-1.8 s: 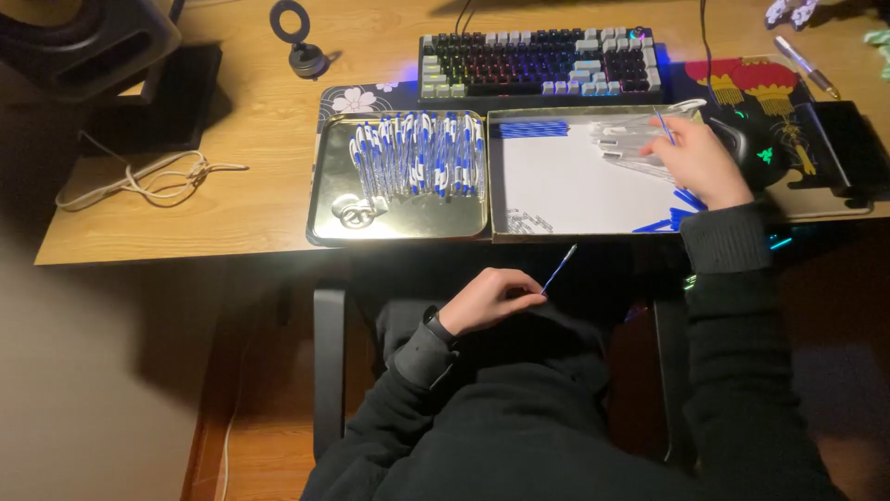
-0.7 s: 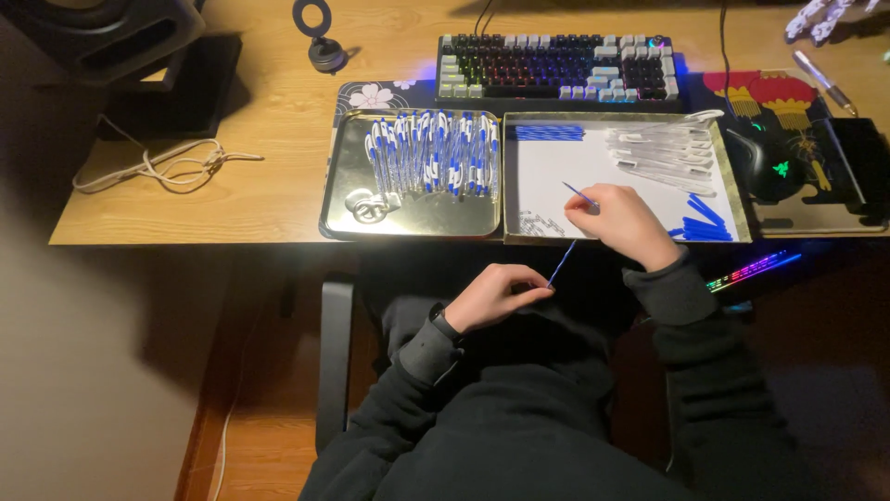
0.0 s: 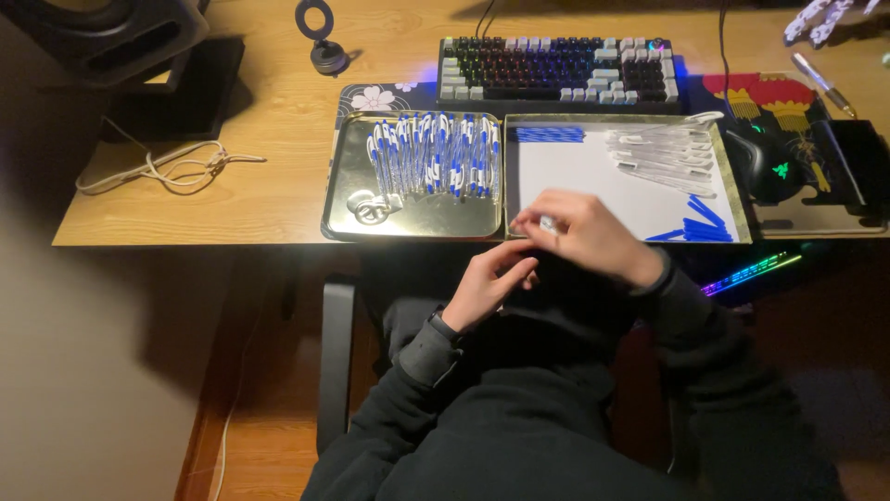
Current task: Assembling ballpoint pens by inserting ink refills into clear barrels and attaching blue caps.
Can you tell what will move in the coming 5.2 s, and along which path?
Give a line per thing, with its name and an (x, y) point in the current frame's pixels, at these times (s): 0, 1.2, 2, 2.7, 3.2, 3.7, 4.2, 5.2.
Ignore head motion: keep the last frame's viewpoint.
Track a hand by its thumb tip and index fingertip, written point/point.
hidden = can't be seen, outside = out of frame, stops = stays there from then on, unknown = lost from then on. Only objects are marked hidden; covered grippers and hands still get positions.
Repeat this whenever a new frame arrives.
thin blue ink refill: (547, 223) hidden (572, 209) (641, 228) (625, 237) (593, 234) (594, 245) (568, 269)
clear pen barrel with white clip: (377, 161) (377, 161) (377, 161) (369, 160) (562, 250) (541, 247) (530, 237) (509, 246)
blue plastic pen plunger: hidden hidden hidden hidden (603, 238) (559, 235) (541, 221) (495, 219)
left hand: (534, 263)/(542, 245) (534, 264)/(545, 242) (412, 185)/(413, 174) (369, 181)/(365, 165) (532, 268)/(549, 248) (533, 258)/(541, 246) (527, 250)/(529, 234) (513, 239)/(506, 223)
right hand: (519, 227)/(514, 223) (541, 138)/(547, 136) (552, 209)/(535, 229) (614, 225)/(585, 235) (585, 236)/(581, 228) (569, 235)/(551, 227) (591, 226)/(555, 233) (534, 254)/(519, 242)

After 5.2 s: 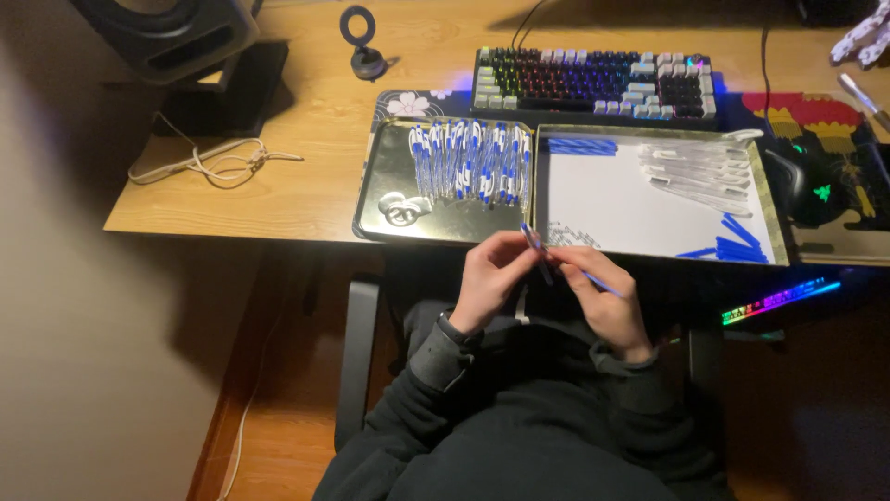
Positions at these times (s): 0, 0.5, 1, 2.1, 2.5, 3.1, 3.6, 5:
thin blue ink refill: (597, 281) (599, 267) (608, 262) (791, 258) (774, 262) (777, 264) (766, 258) (646, 254)
clear pen barrel with white clip: (538, 255) (548, 267) (561, 270) (578, 278) (571, 270) (569, 267) (562, 258) (600, 249)
blue plastic pen plunger: (524, 227) (546, 239) (573, 261) (755, 241) (736, 253) (734, 257) hidden hidden
left hand: (541, 248)/(534, 232) (557, 266)/(555, 252) (569, 283)/(561, 268) (573, 292)/(576, 284) (566, 285)/(569, 275) (565, 282)/(568, 270) (558, 276)/(566, 237) (582, 291)/(583, 286)
right hand: (563, 263)/(548, 251) (605, 254)/(578, 272) (569, 263)/(567, 249) (760, 246)/(759, 237) (745, 263)/(738, 248) (747, 264)/(741, 255) (745, 247)/(733, 238) (594, 257)/(593, 250)

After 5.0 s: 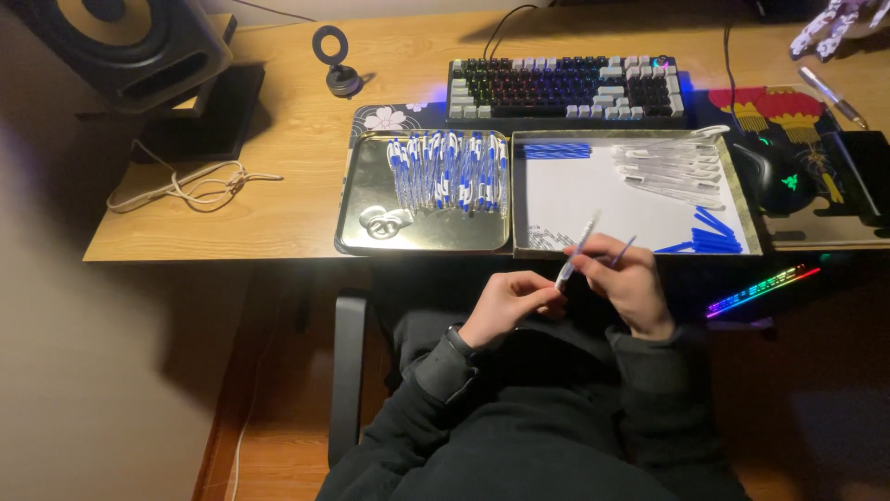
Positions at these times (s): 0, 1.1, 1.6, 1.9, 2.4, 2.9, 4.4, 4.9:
thin blue ink refill: (622, 252) (767, 115) (782, 111) (725, 141) (702, 163) (701, 160) (562, 198) (554, 199)
clear pen barrel with white clip: (577, 250) (701, 97) (724, 127) (676, 135) (666, 184) (665, 191) stops
thin blue ink refill: (569, 267) (562, 241) stops
left hand: (563, 292)/(564, 287) (548, 283)/(550, 286) (546, 280)/(548, 284) stops
right hand: (572, 258)/(570, 251) (700, 131)/(705, 112) (727, 125)/(708, 120) (683, 162)/(691, 110) (686, 190)/(685, 188) (686, 182)/(681, 178) (551, 222)/(552, 212) (542, 221)/(544, 217)

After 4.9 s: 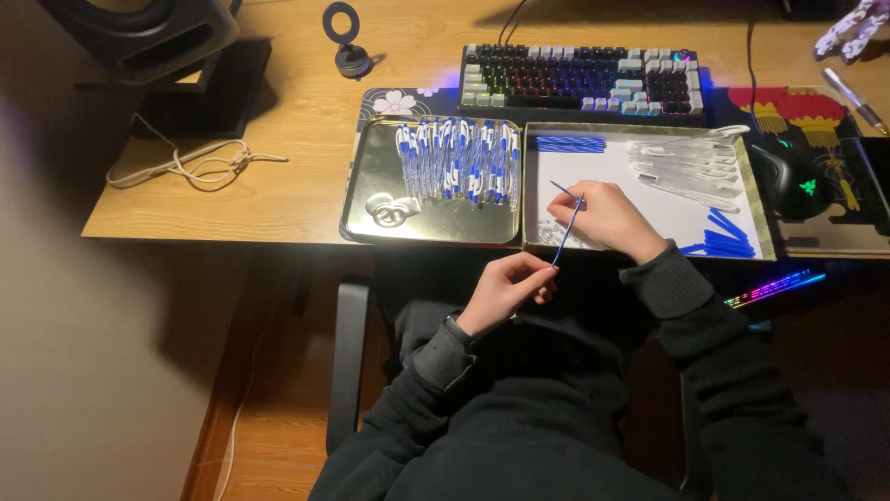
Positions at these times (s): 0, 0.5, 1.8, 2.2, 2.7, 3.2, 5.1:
thin blue ink refill: (566, 192) (564, 198) hidden hidden hidden (711, 243) (548, 440)
thin blue ink refill: (567, 231) (565, 227) (550, 145) (544, 141) hidden hidden hidden
clear pen barrel with white clip: (406, 159) (406, 159) (406, 159) (406, 159) (406, 159) (406, 159) (484, 179)
left hand: (553, 272)/(555, 272) (550, 269)/(553, 268) (528, 247)/(543, 247) (521, 244)/(540, 246) (482, 225)/(492, 216) (428, 186)/(407, 172) (453, 220)/(456, 188)
right hand: (553, 214)/(554, 210) (548, 205)/(551, 216) (563, 154)/(561, 150) (551, 145)/(556, 139) (585, 136)/(580, 126) (675, 232)/(657, 230) (587, 491)/(561, 500)

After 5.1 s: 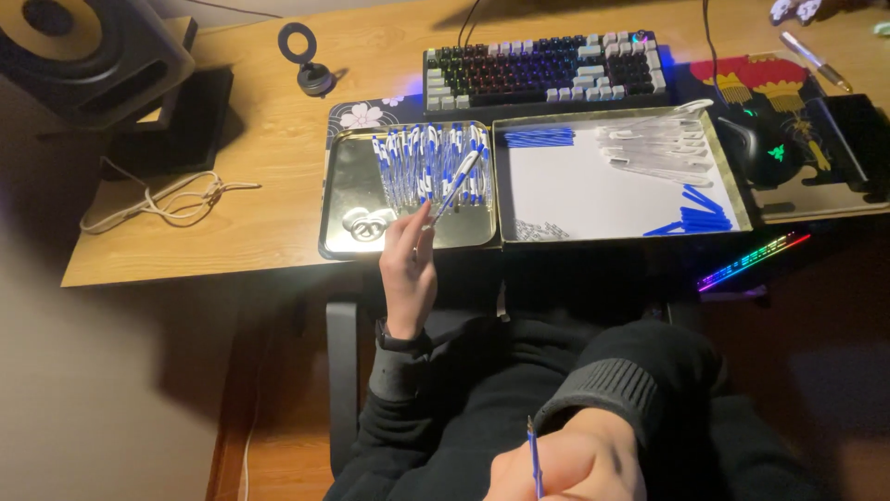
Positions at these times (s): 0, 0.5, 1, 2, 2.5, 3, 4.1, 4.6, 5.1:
thin blue ink refill: (535, 459) (561, 465) (584, 470) hidden hidden hidden (563, 271) (552, 289) (542, 299)
clear pen barrel with white clip: (453, 189) (444, 182) (443, 207) (451, 219) (454, 223) (481, 250) (502, 242) (494, 260) (489, 259)
blue plastic pen plunger: (480, 147) (454, 142) (417, 157) (426, 176) (429, 182) hidden (513, 221) (467, 226) (475, 233)
left hand: (429, 233)/(427, 201) (428, 238)/(414, 196) (459, 249)/(453, 206) (474, 259)/(467, 229) (476, 260)/(471, 231) (499, 282)/(489, 248) (494, 251)/(512, 251) (501, 255)/(497, 240) (497, 260)/(490, 246)

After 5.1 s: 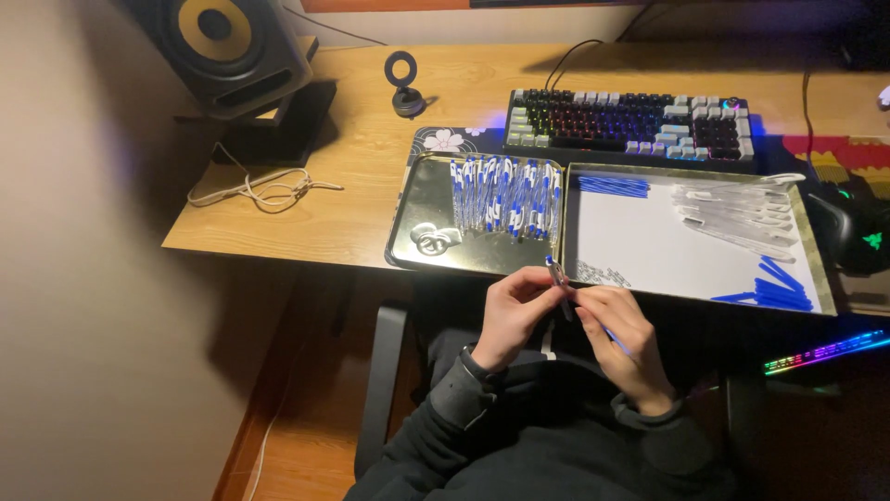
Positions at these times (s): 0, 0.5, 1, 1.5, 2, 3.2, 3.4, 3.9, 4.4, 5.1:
thin blue ink refill: (609, 334) (608, 334) (612, 336) (629, 311) (629, 302) (845, 311) (826, 311) (820, 315) (829, 314) hidden
clear pen barrel with white clip: (559, 287) (563, 287) (563, 283) (569, 300) (583, 303) (596, 310) (595, 307) (596, 309) (592, 300) (641, 311)
blue plastic pen plunger: (549, 260) (548, 259) (545, 254) (564, 284) (593, 299) (789, 287) (779, 295) (769, 303) hidden hidden
left hand: (566, 289)/(560, 276) (566, 295)/(562, 285) (567, 291)/(559, 286) (579, 308)/(572, 292) (584, 318)/(578, 298) (592, 324)/(593, 313) (592, 322)/(593, 313) (592, 322)/(595, 312) (583, 321)/(597, 288) (587, 307)/(593, 294)
right hand: (580, 308)/(573, 295) (584, 317)/(571, 295) (587, 315)/(574, 295) (609, 297)/(585, 297) (593, 300)/(589, 293) (802, 284)/(800, 279) (792, 296)/(792, 289) (783, 312)/(782, 308) (793, 298)/(780, 296) (660, 321)/(656, 303)

